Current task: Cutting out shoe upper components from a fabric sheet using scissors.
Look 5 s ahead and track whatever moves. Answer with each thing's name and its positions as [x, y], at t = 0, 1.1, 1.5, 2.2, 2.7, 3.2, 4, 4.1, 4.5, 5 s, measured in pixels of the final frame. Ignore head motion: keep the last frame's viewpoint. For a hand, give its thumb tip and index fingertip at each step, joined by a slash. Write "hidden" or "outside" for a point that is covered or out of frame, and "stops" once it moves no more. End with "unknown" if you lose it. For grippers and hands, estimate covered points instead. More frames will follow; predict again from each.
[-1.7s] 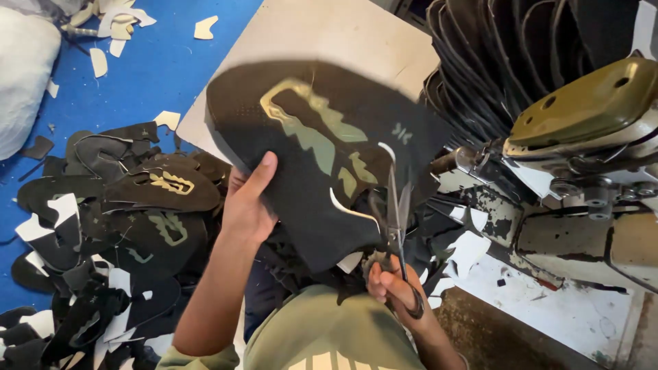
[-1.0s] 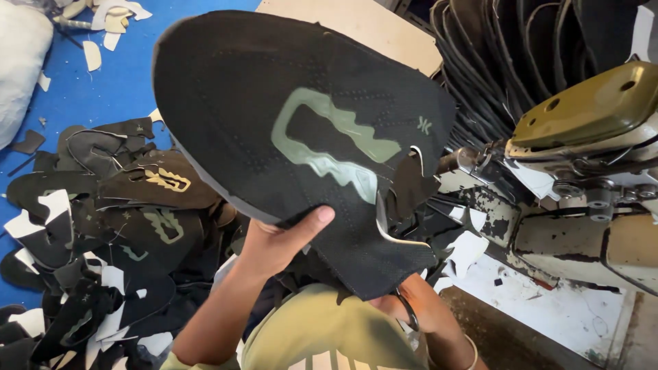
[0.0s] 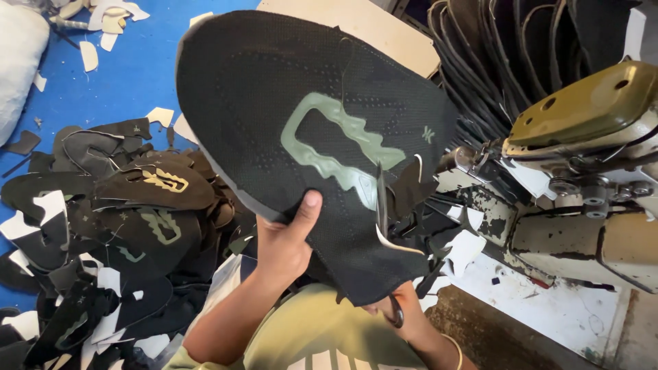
metal scissors: [389, 257] [387, 253] [375, 264] [373, 262] [372, 264] [384, 261] [374, 267] [372, 264] [383, 246] [382, 250]
black shoe upper with green trim: [314, 144] [342, 166] [347, 173] [337, 177] [346, 202] [352, 201] [352, 217] [352, 217] [357, 206] [357, 216]
left hand: [314, 198]/[307, 174] [311, 210]/[310, 181] [307, 208]/[310, 196] [306, 199]/[304, 186] [319, 224]/[324, 200] [326, 224]/[327, 206] [331, 225]/[333, 184] [331, 226]/[334, 188] stops
right hand: [366, 294]/[360, 286] [369, 293]/[358, 286] [371, 308]/[365, 298] [367, 299]/[371, 312] [365, 306]/[363, 293] [364, 294]/[368, 299] [364, 305]/[363, 290] [362, 304]/[361, 289] [372, 301]/[358, 288] [366, 293]/[345, 260]

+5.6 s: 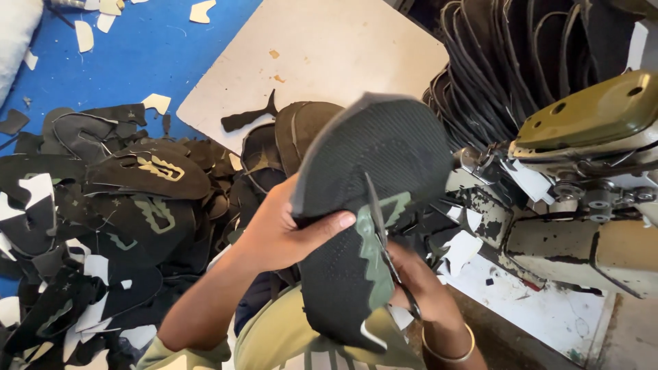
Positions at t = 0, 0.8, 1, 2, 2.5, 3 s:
metal scissors: [385, 247] [392, 223] hidden hidden hidden hidden
black shoe upper with green trim: [365, 211] [376, 209] [368, 217] [359, 218] [359, 228] [374, 234]
left hand: [344, 218]/[347, 186] [333, 226]/[337, 200] [339, 230]/[344, 184] [317, 224]/[320, 174] [328, 217]/[333, 177] [337, 238]/[345, 213]
right hand: [375, 288]/[356, 253] [400, 263]/[371, 234] unknown

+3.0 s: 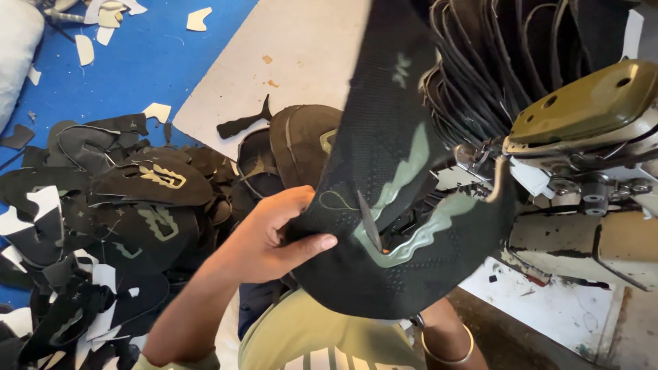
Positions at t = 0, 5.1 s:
black shoe upper with green trim: [370, 242] [385, 234]
left hand: [334, 247]/[341, 221] [352, 217]/[346, 202]

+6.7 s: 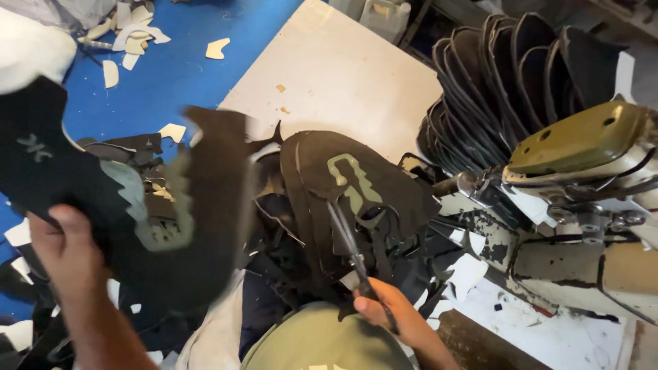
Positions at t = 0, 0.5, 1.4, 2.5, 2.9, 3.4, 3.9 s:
metal scissors: [357, 262] [387, 253] [379, 248] [392, 297] [390, 255] [392, 252] [387, 247]
black shoe upper with green trim: [144, 221] [175, 192] stops
black shoe upper with green trim: [355, 190] [355, 190] [340, 175] [314, 166] [324, 176] [321, 186] [310, 183]
left hand: [89, 207]/[62, 200] [312, 184]/[283, 162] [350, 210]/[331, 173] [339, 228]/[337, 201] [351, 239]/[348, 217] [348, 235]/[346, 218] [342, 234]/[342, 220]
right hand: [358, 297]/[360, 303] [375, 283]/[377, 295] [363, 277]/[367, 280] [373, 311]/[359, 281] [377, 298]/[366, 271] [369, 303]/[361, 261] [359, 318]/[352, 286]

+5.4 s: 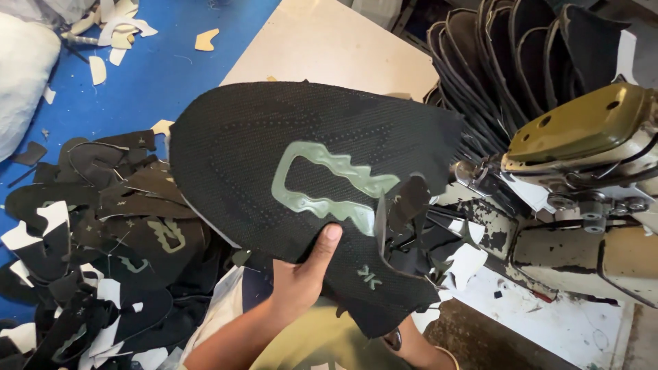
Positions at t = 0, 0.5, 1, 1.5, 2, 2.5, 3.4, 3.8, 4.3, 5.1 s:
metal scissors: [383, 247] [380, 257] [380, 278] [379, 276] [375, 277] [375, 277] [385, 271] [379, 276] [376, 276] [382, 271]
black shoe upper with green trim: [314, 190] [314, 191] [338, 213] [339, 202] [341, 206] [356, 217] [357, 222] [353, 222] [348, 227] [361, 228]
left hand: [335, 233]/[336, 219] [325, 235]/[325, 214] [329, 239]/[327, 219] [321, 235]/[321, 216] [321, 221]/[319, 189] [324, 234]/[324, 203] [330, 236]/[323, 198] [333, 228]/[330, 196] [323, 231]/[319, 202] [337, 239]/[331, 199]
right hand: outside/[346, 349] [358, 325]/[350, 301] [367, 309]/[355, 281] [365, 313]/[372, 314] [363, 316]/[373, 322] [361, 320]/[369, 316] [367, 311]/[374, 314] [368, 313]/[374, 319] [374, 321]/[361, 298] [371, 311]/[357, 278]

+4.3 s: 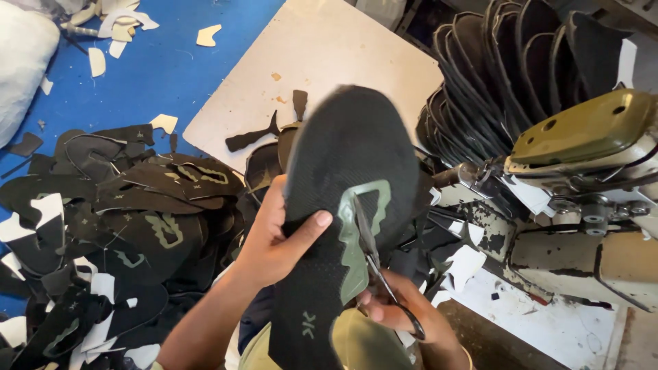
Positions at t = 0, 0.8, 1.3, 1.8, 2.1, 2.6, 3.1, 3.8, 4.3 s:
metal scissors: [374, 267] [380, 263] [384, 257] [388, 260] [390, 252] [389, 223] [396, 227] [379, 248] [370, 239]
black shoe upper with green trim: [350, 216] [363, 216] [366, 216] [369, 233] [373, 223] [369, 228] [372, 232] [354, 243] [360, 248]
left hand: [326, 219]/[321, 190] [339, 227]/[333, 187] [343, 233]/[337, 192] [356, 239]/[356, 199] [342, 220]/[340, 178] [346, 240]/[346, 179] [353, 256]/[353, 213] [335, 224]/[329, 191] [339, 233]/[335, 205]
right hand: [371, 310]/[358, 289] [369, 301]/[355, 270] [375, 306]/[360, 282] [378, 305]/[369, 252] [381, 292]/[364, 248] [420, 291]/[383, 246] [380, 292]/[377, 300] [376, 323]/[365, 298] [362, 300]/[360, 284]

